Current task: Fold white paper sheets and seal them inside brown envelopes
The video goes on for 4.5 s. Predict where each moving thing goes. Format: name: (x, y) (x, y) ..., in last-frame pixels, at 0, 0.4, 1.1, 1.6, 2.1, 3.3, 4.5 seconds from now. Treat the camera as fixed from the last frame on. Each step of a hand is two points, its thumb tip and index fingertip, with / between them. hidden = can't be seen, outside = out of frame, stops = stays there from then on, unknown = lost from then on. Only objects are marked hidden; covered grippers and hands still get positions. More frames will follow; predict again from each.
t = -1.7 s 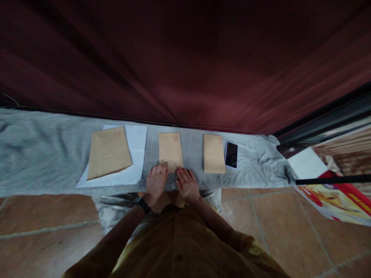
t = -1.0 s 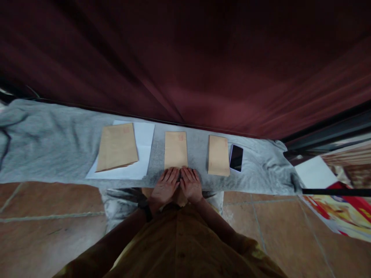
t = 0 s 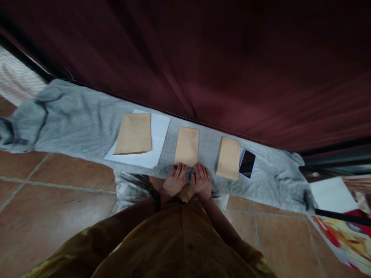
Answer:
left hand: (184, 178)/(188, 168) (182, 178)/(186, 169) (182, 177)/(181, 165) (184, 177)/(186, 166) (184, 179)/(183, 165) (184, 177)/(179, 164) (186, 177)/(187, 166)
right hand: (194, 175)/(195, 165) (186, 175)/(185, 165) (191, 175)/(192, 165) (188, 174)/(189, 165) (188, 176)/(191, 166) (189, 173)/(193, 164) (190, 176)/(191, 167)

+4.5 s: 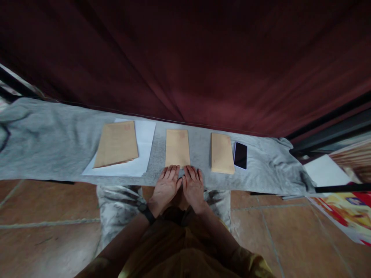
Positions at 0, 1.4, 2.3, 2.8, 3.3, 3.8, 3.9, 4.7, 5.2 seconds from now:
right hand: (184, 178)/(183, 168) (179, 176)/(179, 166) (185, 176)/(185, 166) (185, 176)/(185, 166) (185, 176)/(185, 166) (181, 175)/(179, 166) (181, 175)/(179, 166) (189, 169)/(189, 163) (183, 164)/(184, 165)

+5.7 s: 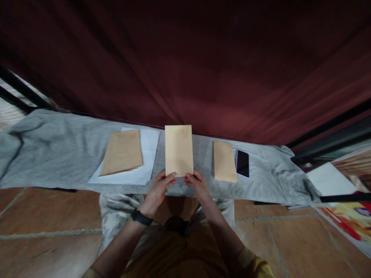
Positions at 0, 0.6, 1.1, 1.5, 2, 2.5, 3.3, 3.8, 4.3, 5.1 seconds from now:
brown paper envelope: (179, 151) (181, 153) (187, 147) (174, 156) stops
left hand: (176, 174)/(174, 171) (180, 177)/(178, 177) (179, 173)/(177, 172) (188, 170)/(187, 169) (175, 173)/(177, 168) (169, 173)/(167, 163) (181, 197)/(179, 179) (179, 197)/(178, 181) (185, 176)/(185, 164) (191, 158)/(188, 149)
right hand: (187, 174)/(188, 176) (185, 175)/(186, 176) (196, 170)/(192, 171) (191, 178)/(186, 168) (193, 181)/(189, 170) (188, 185)/(181, 178) (190, 187)/(186, 178) (182, 184)/(178, 176) stops

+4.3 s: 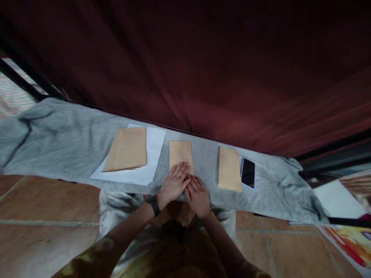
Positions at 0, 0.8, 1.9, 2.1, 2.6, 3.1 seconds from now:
left hand: (189, 180)/(189, 168) (196, 162)/(193, 151) (187, 179)/(186, 166) (192, 169)/(189, 160) (183, 181)/(183, 171) (176, 179)/(171, 174)

